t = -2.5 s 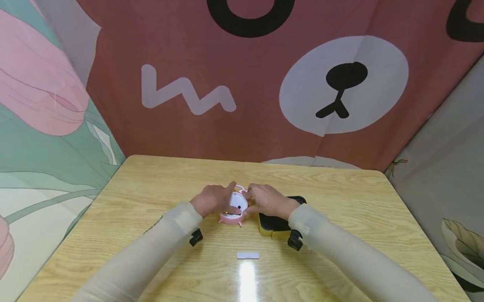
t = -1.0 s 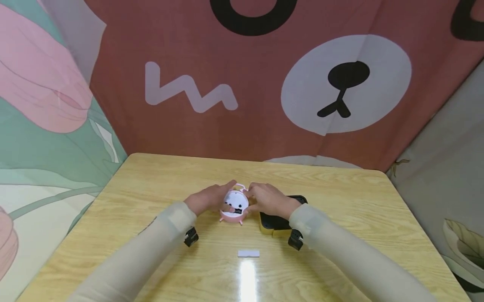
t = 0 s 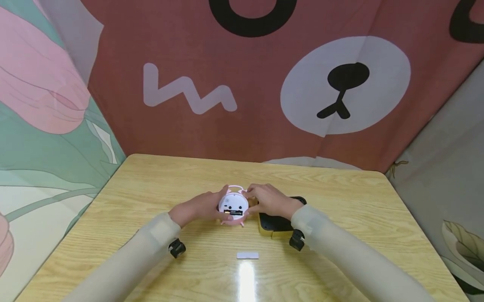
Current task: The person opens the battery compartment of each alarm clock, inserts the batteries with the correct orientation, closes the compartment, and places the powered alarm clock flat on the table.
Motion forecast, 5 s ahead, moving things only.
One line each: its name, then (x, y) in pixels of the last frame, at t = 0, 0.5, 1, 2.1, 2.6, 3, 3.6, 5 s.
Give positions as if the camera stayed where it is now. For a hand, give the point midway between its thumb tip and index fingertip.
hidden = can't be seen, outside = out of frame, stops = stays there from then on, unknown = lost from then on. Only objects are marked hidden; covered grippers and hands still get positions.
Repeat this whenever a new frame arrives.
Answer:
white battery cover: (248, 255) (248, 255) (248, 255) (242, 255) (241, 255) (241, 255) (243, 251) (237, 217)
right hand: (244, 205) (244, 204) (245, 217) (247, 260) (251, 255) (252, 255) (254, 255) (250, 216)

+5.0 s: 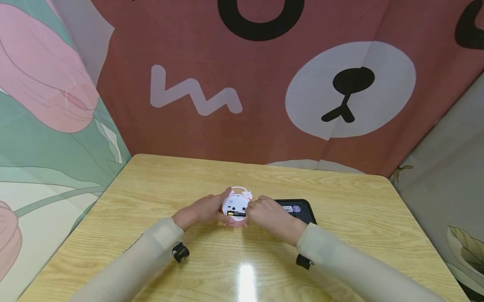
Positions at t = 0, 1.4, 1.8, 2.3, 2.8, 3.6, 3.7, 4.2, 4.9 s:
white battery cover: (240, 218) hidden hidden hidden hidden (233, 211) (234, 211) (235, 212) hidden
left hand: (234, 204) (234, 204) (233, 204) (234, 204) (233, 203) (232, 199) (232, 198) (230, 193) (247, 201)
right hand: (253, 217) (241, 214) (240, 215) (237, 217) (240, 218) (238, 219) (240, 218) (250, 217) (267, 217)

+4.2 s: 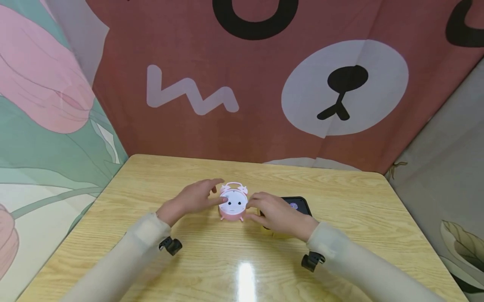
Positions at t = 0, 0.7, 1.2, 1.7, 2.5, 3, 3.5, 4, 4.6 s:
left hand: (227, 191) (244, 199) (254, 206) (262, 212) (263, 218) (263, 221) (264, 221) (262, 218) (261, 210)
right hand: (247, 215) (265, 215) (274, 214) (282, 214) (280, 214) (274, 216) (269, 216) (269, 214) (270, 211)

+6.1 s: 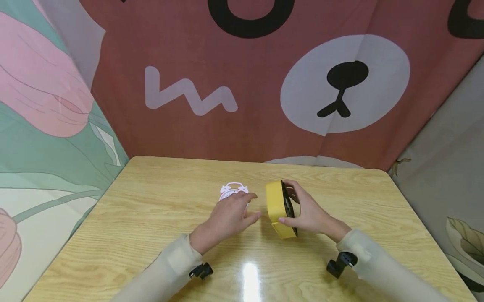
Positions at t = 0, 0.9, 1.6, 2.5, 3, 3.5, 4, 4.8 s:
left hand: (261, 206) (265, 212) stops
right hand: (281, 199) (287, 199) (292, 200) (289, 194) (272, 199) (265, 204) (268, 212) (275, 209)

